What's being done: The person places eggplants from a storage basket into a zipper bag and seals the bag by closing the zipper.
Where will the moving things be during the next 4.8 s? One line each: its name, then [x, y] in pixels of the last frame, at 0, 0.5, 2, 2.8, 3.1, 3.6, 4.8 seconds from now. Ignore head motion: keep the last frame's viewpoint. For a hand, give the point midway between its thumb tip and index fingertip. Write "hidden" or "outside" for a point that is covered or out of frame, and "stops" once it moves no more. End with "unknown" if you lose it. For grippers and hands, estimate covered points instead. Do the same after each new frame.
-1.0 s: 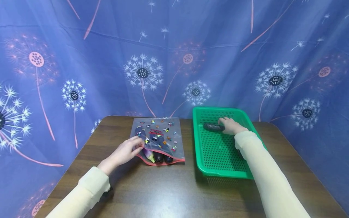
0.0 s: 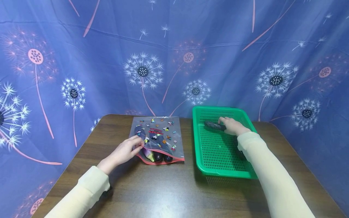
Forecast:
dark eggplant with green stem: [218, 127] [219, 125] [214, 125] [211, 127] [208, 129] [199, 136] [177, 162]
right hand: [226, 128] [226, 127] [220, 127] [216, 129] [213, 132] [204, 138] [182, 166]

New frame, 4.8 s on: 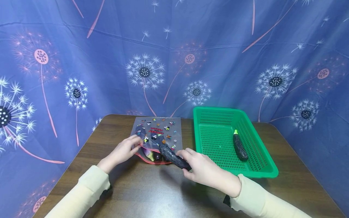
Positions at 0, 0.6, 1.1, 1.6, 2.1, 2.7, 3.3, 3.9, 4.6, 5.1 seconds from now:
dark eggplant with green stem: [178, 160] [174, 170] [175, 169] [173, 168] [171, 164] [170, 163] [170, 164] [169, 162] [168, 159] [166, 156]
right hand: [183, 164] [180, 174] [180, 175] [179, 172] [176, 168] [176, 167] [177, 171] [180, 175] [178, 169] [176, 166]

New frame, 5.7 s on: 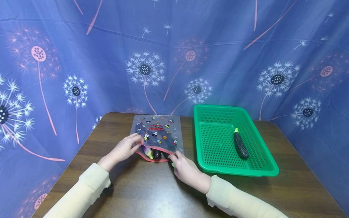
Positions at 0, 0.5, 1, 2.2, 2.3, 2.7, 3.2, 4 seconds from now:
dark eggplant with green stem: [166, 154] [167, 155] [166, 154] [163, 149] stops

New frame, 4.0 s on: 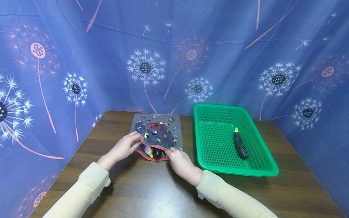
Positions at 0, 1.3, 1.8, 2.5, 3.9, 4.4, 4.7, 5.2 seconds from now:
right hand: [173, 158] [182, 151] [200, 142] [220, 131] [241, 134] [242, 138] stops

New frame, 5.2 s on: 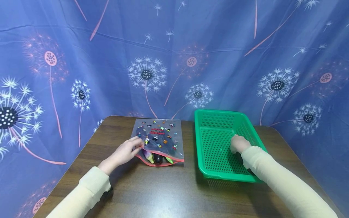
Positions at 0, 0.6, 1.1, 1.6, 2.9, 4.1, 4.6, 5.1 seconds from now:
dark eggplant with green stem: [239, 153] [237, 151] [237, 147] [238, 144] [233, 137] [210, 150] [198, 157] [188, 167]
right hand: [241, 143] [241, 142] [239, 137] [239, 131] [230, 123] [210, 131] [198, 141] [188, 155]

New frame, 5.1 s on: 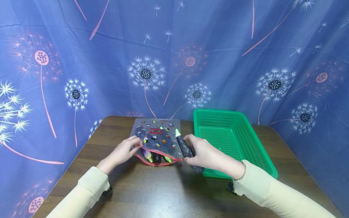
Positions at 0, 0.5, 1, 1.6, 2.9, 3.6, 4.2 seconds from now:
dark eggplant with green stem: [188, 153] [180, 166] [175, 173] [173, 174] [170, 167] stops
right hand: [187, 152] [179, 166] [176, 175] [174, 176] [172, 169] [176, 177] [176, 175]

